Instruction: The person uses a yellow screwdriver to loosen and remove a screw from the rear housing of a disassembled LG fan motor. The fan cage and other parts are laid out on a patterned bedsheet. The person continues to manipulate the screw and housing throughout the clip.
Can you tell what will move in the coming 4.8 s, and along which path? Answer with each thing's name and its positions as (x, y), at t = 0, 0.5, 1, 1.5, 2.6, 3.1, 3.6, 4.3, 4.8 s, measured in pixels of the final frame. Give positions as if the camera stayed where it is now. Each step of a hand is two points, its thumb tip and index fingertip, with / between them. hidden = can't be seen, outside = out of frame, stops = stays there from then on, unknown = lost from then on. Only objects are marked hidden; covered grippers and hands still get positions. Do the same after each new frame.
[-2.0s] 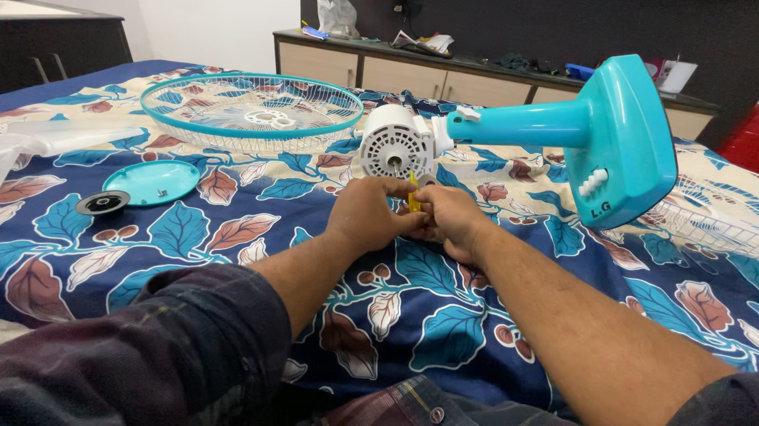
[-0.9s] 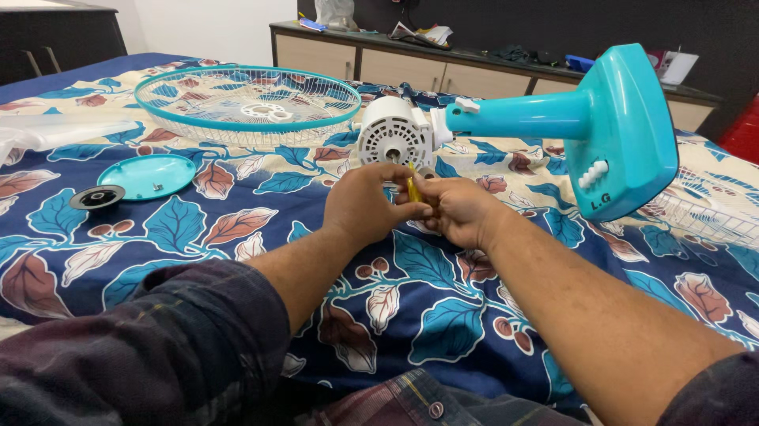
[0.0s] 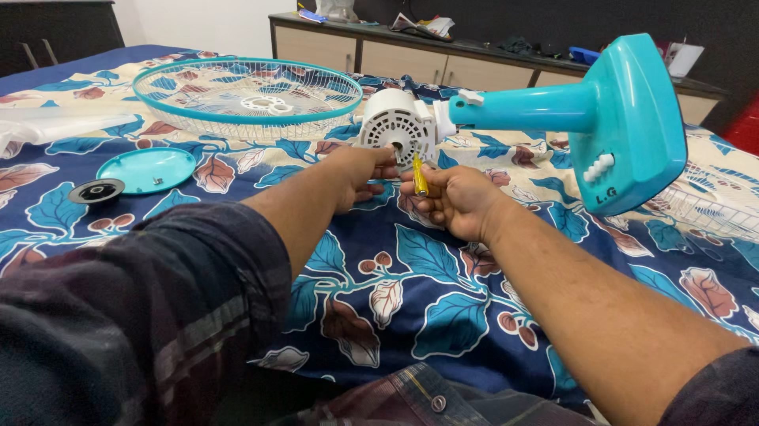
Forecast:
left hand: (394, 149)/(397, 163) (402, 153)/(396, 161) (399, 151)/(396, 164) (399, 152)/(396, 165) (427, 192)/(403, 185) (422, 197)/(397, 186) (420, 199)/(408, 187) (427, 201)/(413, 182) (427, 196)/(406, 188)
right hand: (427, 168)/(407, 178) (423, 167)/(400, 176) (419, 170)/(396, 175) (424, 170)/(405, 182) (413, 157)/(411, 183) (420, 173)/(410, 182) (418, 161)/(405, 180) (422, 173)/(409, 181) (422, 163)/(409, 181)

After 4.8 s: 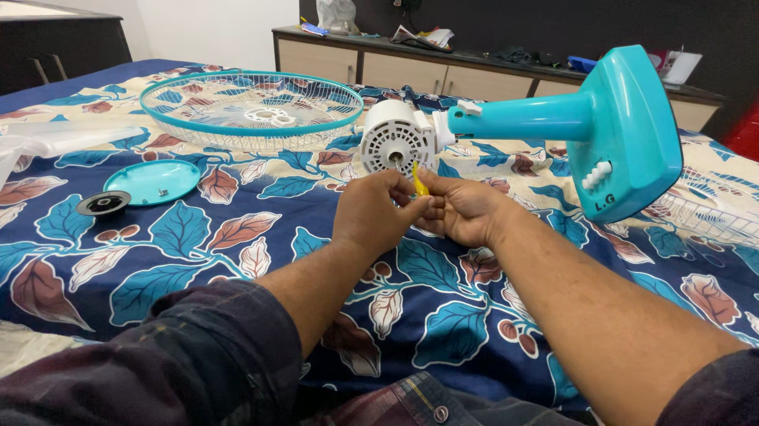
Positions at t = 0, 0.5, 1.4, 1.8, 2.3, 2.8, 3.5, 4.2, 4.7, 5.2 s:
left hand: (429, 204)/(408, 196) (407, 162)/(410, 187) (417, 183)/(421, 201) (413, 187)/(427, 191) (426, 181)/(431, 190) (429, 186)/(431, 195) (430, 180)/(432, 189) (388, 187)/(397, 166) (393, 188)/(398, 165) (391, 192)/(398, 163)
right hand: (423, 171)/(410, 189) (415, 173)/(408, 183) (420, 177)/(409, 184) (424, 175)/(408, 184) (415, 164)/(404, 178) (413, 165)/(407, 180) (418, 161)/(410, 176) (439, 179)/(417, 182) (430, 176)/(412, 178) (431, 173)/(409, 175)

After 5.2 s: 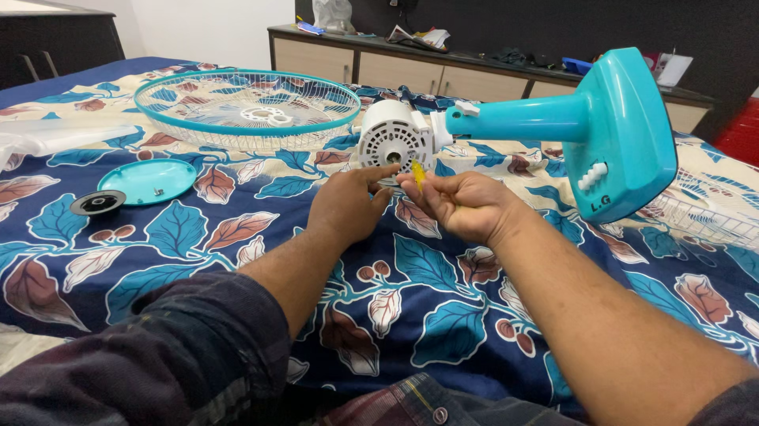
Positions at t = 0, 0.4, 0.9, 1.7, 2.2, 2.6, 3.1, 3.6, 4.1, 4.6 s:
yellow screwdriver: (417, 174) (415, 177) (415, 178) (413, 180) (414, 181) (411, 177) (411, 177) (420, 175) (448, 167) (443, 158)
left hand: (391, 194)/(398, 166) (392, 195)/(398, 166) (414, 210)/(399, 191) (408, 206)/(394, 173) (412, 205)/(396, 172) (415, 205)/(393, 171) (414, 206)/(394, 173) (414, 203)/(392, 172) (403, 194)/(386, 184) (402, 194)/(387, 190)
right hand: (430, 175)/(408, 177) (416, 180)/(412, 186) (413, 183)/(409, 187) (424, 183)/(409, 190) (421, 179)/(414, 181) (418, 173)/(408, 180) (410, 173)/(403, 182) (422, 174)/(418, 182) (450, 175)/(453, 169) (444, 166)/(444, 156)

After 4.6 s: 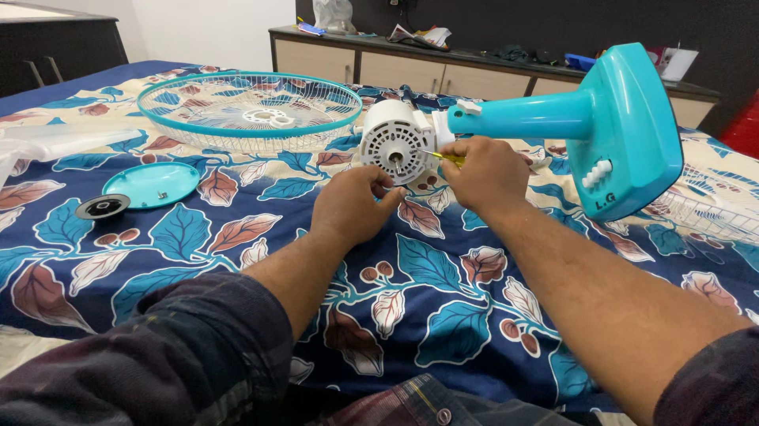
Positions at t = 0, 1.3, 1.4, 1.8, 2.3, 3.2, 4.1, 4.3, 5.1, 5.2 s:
yellow screwdriver: (442, 156) (443, 139) (444, 139) (442, 138) (438, 156) (415, 184) stops
left hand: (402, 193)/(387, 189) (405, 167)/(402, 177) (404, 168)/(403, 179) (404, 166)/(403, 177) (400, 165)/(402, 178) (421, 204)/(403, 186) (424, 214)/(398, 179) (425, 210)/(382, 167) (425, 210)/(376, 154) (424, 210)/(376, 154)
right hand: (443, 165)/(444, 155) (445, 147)/(442, 136) (446, 147)/(443, 136) (447, 146)/(441, 136) (444, 160)/(442, 164) (419, 173)/(405, 184) (416, 167)/(403, 183) (434, 180)/(415, 184) (427, 176)/(412, 184) (422, 166)/(408, 179)

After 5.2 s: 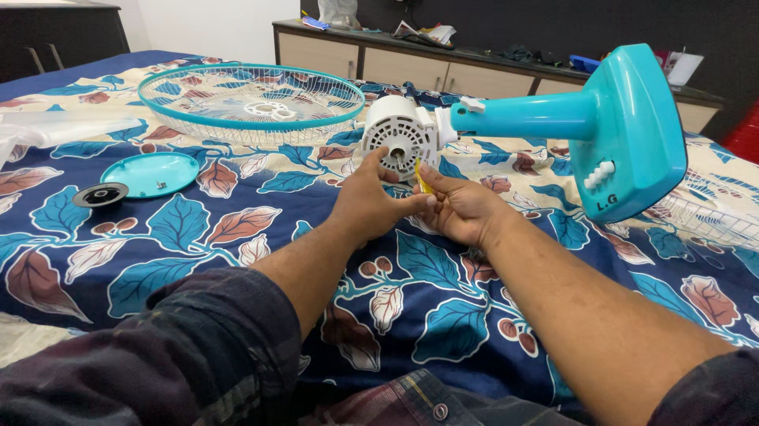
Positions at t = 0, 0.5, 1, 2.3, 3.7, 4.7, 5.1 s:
yellow screwdriver: (420, 176) (418, 176) (421, 176) (409, 193) (406, 193) (398, 184) (398, 181)
left hand: (427, 206)/(380, 149) (427, 207)/(382, 149) (428, 203)/(386, 150) (427, 209)/(380, 150) (422, 213)/(380, 153) (386, 241)/(382, 231) (399, 189)/(411, 202)
right hand: (425, 162)/(412, 175) (433, 169)/(411, 183) (427, 162)/(414, 180) (410, 184)/(406, 190) (405, 184)/(399, 192) (399, 188)/(396, 194) (402, 181)/(398, 192)

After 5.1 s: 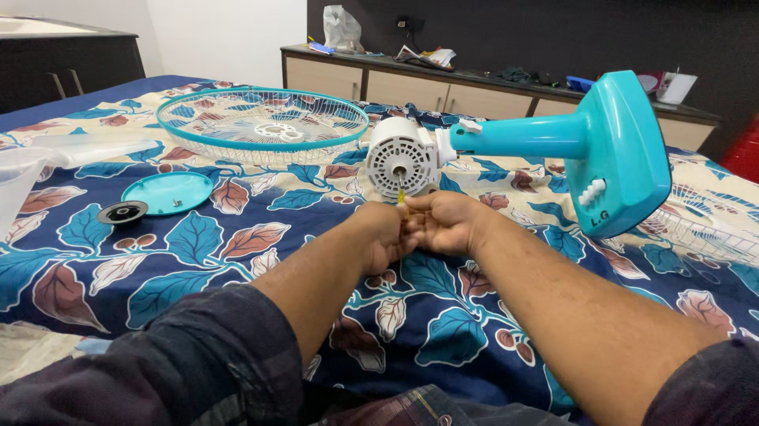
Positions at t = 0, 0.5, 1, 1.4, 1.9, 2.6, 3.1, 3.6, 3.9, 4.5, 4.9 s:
yellow screwdriver: (402, 199) (408, 209) (404, 199) (404, 208) (403, 202) (405, 199) (409, 211) (490, 203) (493, 207) (493, 210) (474, 213)
left hand: (403, 206)/(415, 219) (407, 196)/(403, 217) (410, 207)/(408, 211) (408, 200)/(415, 215) (405, 199)/(423, 207) (422, 204)/(427, 216) (408, 204)/(420, 222) (398, 197)/(382, 192) (415, 188)/(385, 187) (413, 186)/(385, 189) (414, 197)/(405, 193)
right hand: (405, 199)/(402, 210) (399, 193)/(396, 207) (410, 183)/(403, 202) (414, 196)/(404, 202) (403, 190)/(391, 200) (402, 189)/(401, 203) (413, 199)/(403, 208) (480, 182)/(488, 190) (479, 191)/(484, 192) (479, 195)/(483, 197) (465, 212)/(460, 201)

